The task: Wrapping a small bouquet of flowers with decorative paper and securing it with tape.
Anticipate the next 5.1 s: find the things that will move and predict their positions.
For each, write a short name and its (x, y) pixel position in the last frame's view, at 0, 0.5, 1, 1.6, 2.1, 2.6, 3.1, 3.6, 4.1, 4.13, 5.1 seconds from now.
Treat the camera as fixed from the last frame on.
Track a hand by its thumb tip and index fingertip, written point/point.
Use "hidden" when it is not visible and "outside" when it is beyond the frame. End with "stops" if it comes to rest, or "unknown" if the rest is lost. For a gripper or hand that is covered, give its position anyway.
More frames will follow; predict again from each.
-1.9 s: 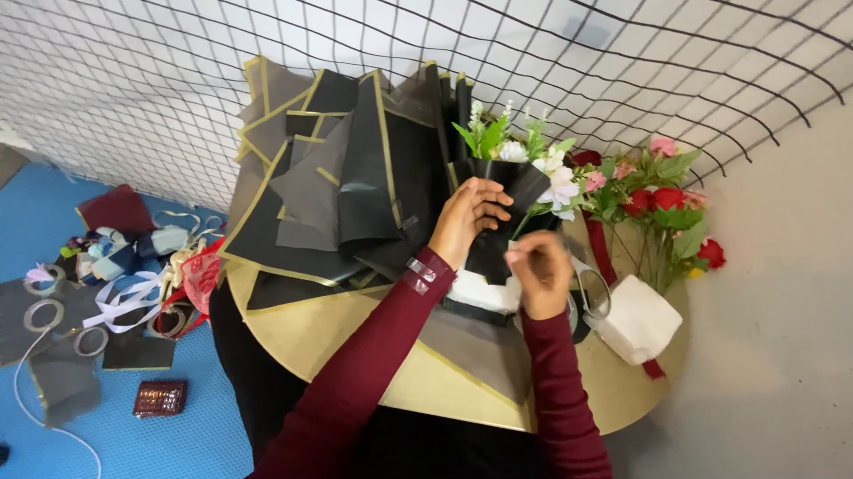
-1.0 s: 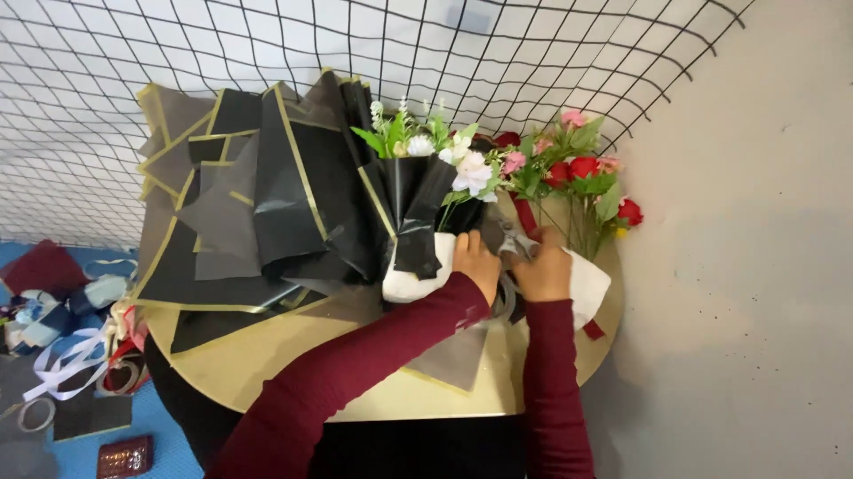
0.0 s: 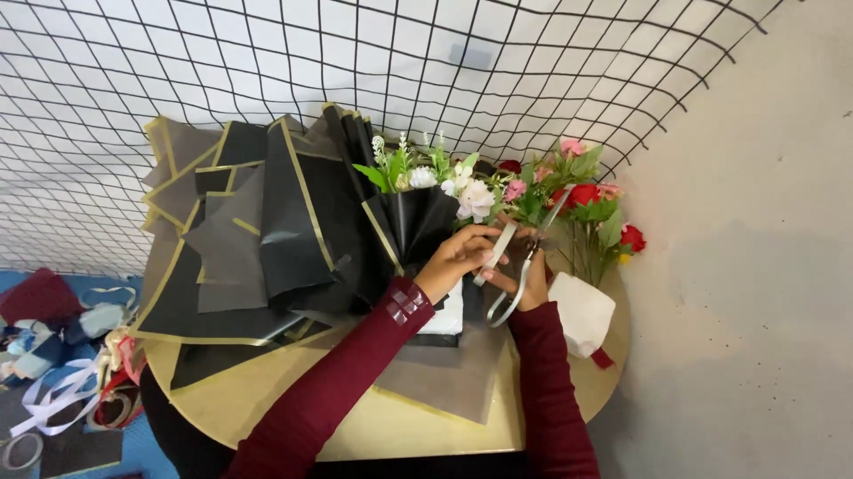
silver scissors: (532, 247) (549, 241) (568, 245) (581, 248) (587, 263) (596, 267) (596, 264) (596, 265) (583, 266) (584, 266) (597, 268)
roll of clear tape: (497, 253) (497, 254) (523, 253) (519, 248) (520, 251) (518, 247) (523, 250) (522, 247) (521, 246) (521, 246) (512, 250)
left hand: (495, 255)/(503, 232) (494, 263)/(503, 236) (499, 279)/(508, 247) (490, 270)/(500, 254) (487, 270)/(498, 255) (488, 268)/(497, 256) (494, 274)/(501, 262) (493, 264)/(500, 257) (494, 261)/(500, 258) (494, 260)/(500, 259) (502, 267)/(492, 226)
right hand: (482, 269)/(514, 237) (508, 243)/(516, 230) (547, 234)/(525, 226) (540, 241)/(528, 222) (506, 255)/(558, 245) (534, 249)/(567, 243) (523, 241)/(554, 226) (498, 258)/(558, 238) (499, 261)/(553, 244) (499, 261)/(553, 245) (539, 247)/(564, 245)

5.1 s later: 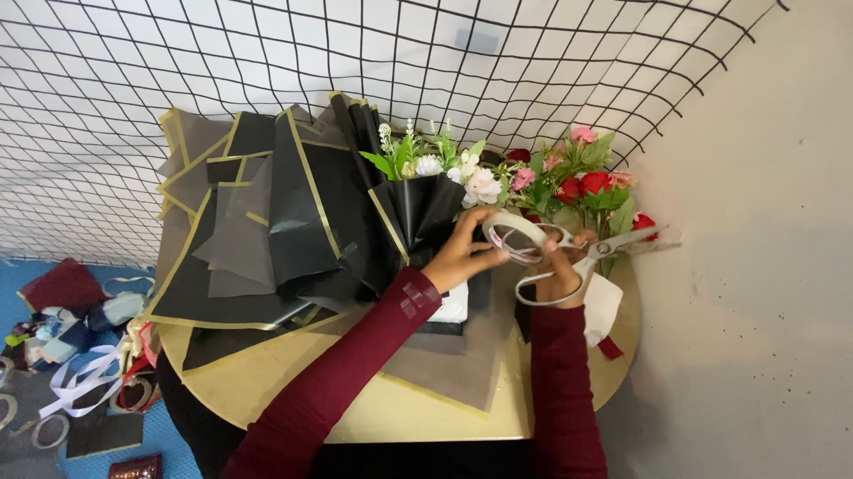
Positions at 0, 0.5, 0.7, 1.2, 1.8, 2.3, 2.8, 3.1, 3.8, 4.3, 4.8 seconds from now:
silver scissors: (600, 249) (594, 249) (574, 245) (545, 240) (557, 242) (554, 239) (596, 211) (588, 206) (597, 202) (601, 198) (604, 189)
roll of clear tape: (516, 236) (504, 251) (504, 254) (502, 261) (509, 265) (504, 260) (511, 261) (506, 270) (494, 294) (485, 294) (485, 294)
left hand: (509, 256)/(499, 214) (515, 289)/(513, 212) (512, 296)/(512, 217) (510, 299)/(513, 221) (519, 306)/(523, 230) (514, 299)/(507, 230) (529, 253)/(513, 220) (529, 273)/(535, 228) (514, 297)/(508, 240) (511, 244)/(517, 198) (510, 215)/(531, 216)
right hand: (547, 235)/(573, 233) (534, 246)/(564, 239) (522, 244)/(550, 232) (530, 250)/(541, 226) (539, 252)/(543, 231) (522, 247)/(542, 230) (543, 207)/(571, 209) (542, 201)/(570, 204) (538, 199)/(571, 200) (528, 208)/(565, 198) (553, 209)/(582, 186)

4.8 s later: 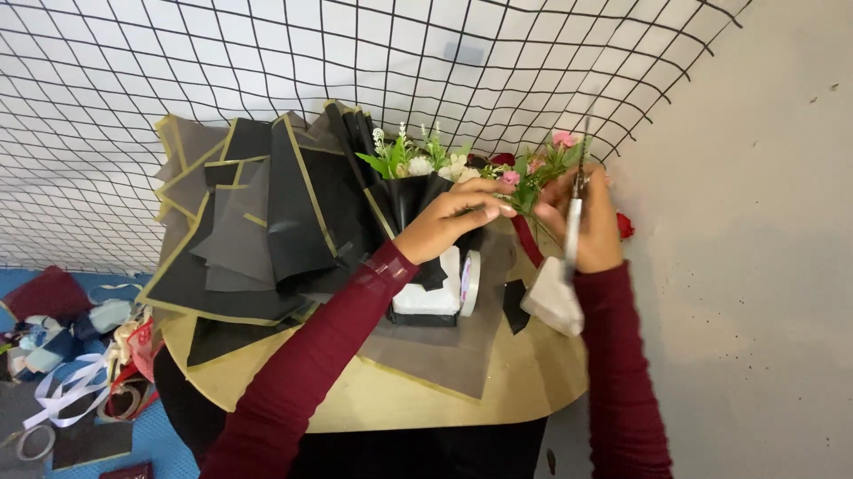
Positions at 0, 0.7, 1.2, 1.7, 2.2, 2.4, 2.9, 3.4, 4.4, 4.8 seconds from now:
silver scissors: (578, 186) (546, 237) (549, 238) (556, 252) (543, 255) (542, 255) (540, 252) (548, 272) (530, 263) (532, 259)
left hand: (494, 211)/(513, 212) (472, 188)/(507, 191) (495, 245)/(511, 203) (490, 229)/(501, 183) (492, 213)/(506, 192) (491, 219)/(510, 198) (490, 267)/(469, 174) (478, 243)/(462, 170) (485, 199)/(482, 159) (482, 204)/(490, 168)
right hand: (533, 205)/(559, 184) (546, 287)/(538, 240) (550, 286)/(545, 246) (557, 305)/(555, 257) (538, 305)/(535, 260) (539, 304)/(538, 263) (540, 297)/(537, 259) (538, 312)/(541, 270) (527, 308)/(532, 263) (530, 308)/(531, 262)

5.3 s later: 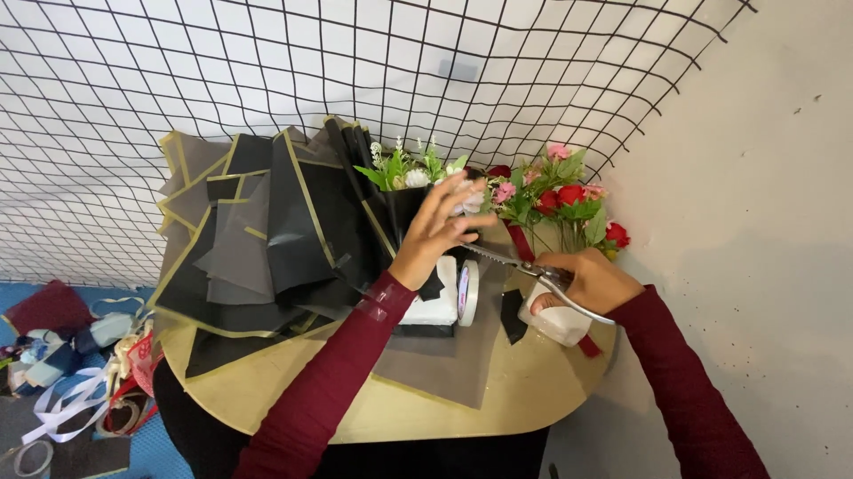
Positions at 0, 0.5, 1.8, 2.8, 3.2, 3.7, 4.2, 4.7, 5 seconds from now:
silver scissors: (530, 269) (540, 266) (529, 294) (498, 321) (545, 280) (494, 335) (529, 303) (518, 258) (511, 255)
roll of clear tape: (468, 293) (468, 293) (468, 293) (469, 341) (492, 332) (511, 387) (516, 345) (506, 290) (506, 290)
left hand: (465, 221)/(464, 172) (478, 258)/(467, 168) (504, 276)/(518, 199) (454, 205)/(435, 145) (460, 213)/(447, 153) (437, 199)/(439, 140) (403, 208)/(414, 128) (371, 196)/(445, 159) (380, 186)/(473, 200)
right hand: (532, 312)/(531, 277) (534, 303)/(536, 269) (533, 328)/(530, 290) (459, 345)/(484, 306) (507, 302)/(514, 286) (484, 365)/(483, 329) (518, 325)/(520, 287) (533, 270)/(530, 241) (520, 196)/(505, 191)

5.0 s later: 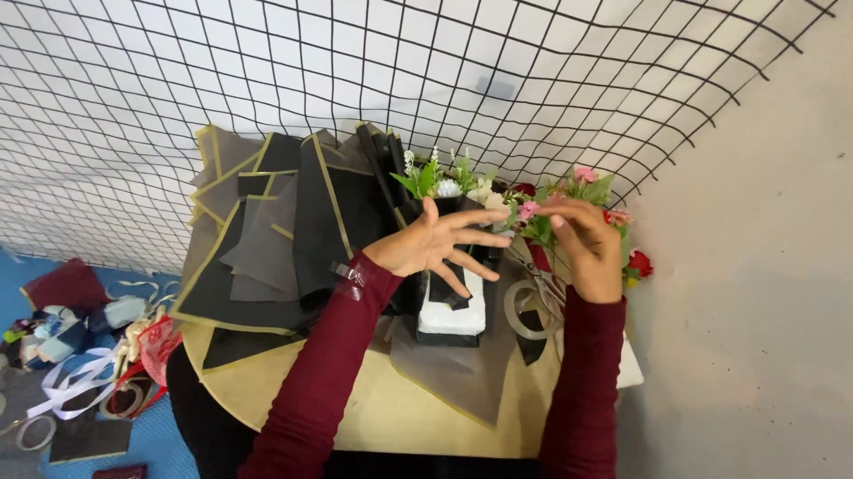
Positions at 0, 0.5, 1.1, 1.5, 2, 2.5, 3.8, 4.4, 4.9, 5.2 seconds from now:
left hand: (421, 195)/(507, 216) (446, 167)/(501, 195) (470, 174)/(500, 201) (470, 176)/(499, 202) (463, 167)/(504, 184) (460, 174)/(506, 189) (476, 178)/(517, 211) (449, 166)/(490, 182) (450, 173)/(499, 177) (455, 175)/(501, 182)
right hand: (553, 215)/(539, 210) (528, 213)/(535, 207) (384, 290)/(372, 291) (378, 290)/(363, 289) (459, 219)/(455, 192) (503, 224)/(504, 212) (381, 304)/(372, 302) (528, 221)/(523, 214) (494, 222)/(497, 224) (503, 228)/(497, 224)

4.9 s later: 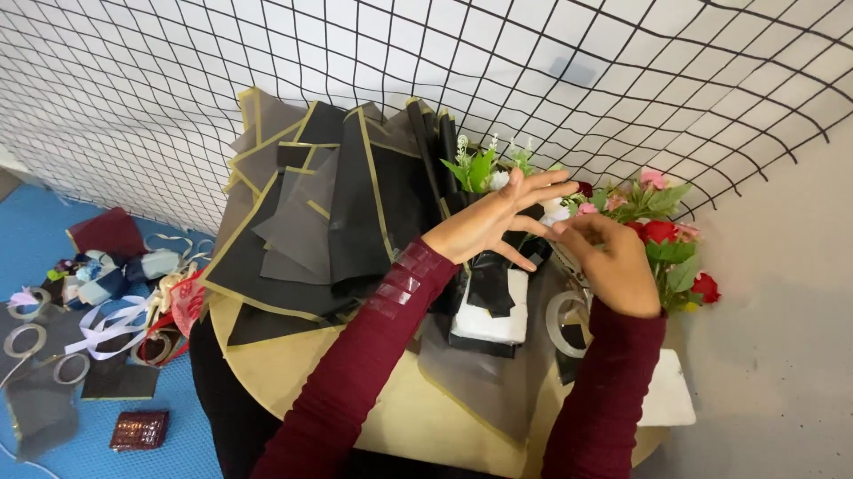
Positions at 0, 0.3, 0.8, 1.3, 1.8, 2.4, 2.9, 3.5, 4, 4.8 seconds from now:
left hand: (520, 169)/(569, 177) (523, 171)/(569, 182) (500, 150)/(549, 167) (517, 162)/(554, 186) (517, 161)/(555, 186) (492, 152)/(558, 169) (491, 157)/(561, 161) (460, 133)/(517, 137) (472, 138)/(527, 151) (458, 135)/(501, 147)
right hand: (553, 227)/(555, 228) (562, 234)/(555, 229) (439, 322)/(431, 318) (384, 321)/(382, 325) (387, 315)/(380, 316) (577, 227)/(568, 220) (537, 250)/(540, 239) (458, 295)/(438, 260) (454, 282)/(455, 247) (474, 274)/(500, 223)

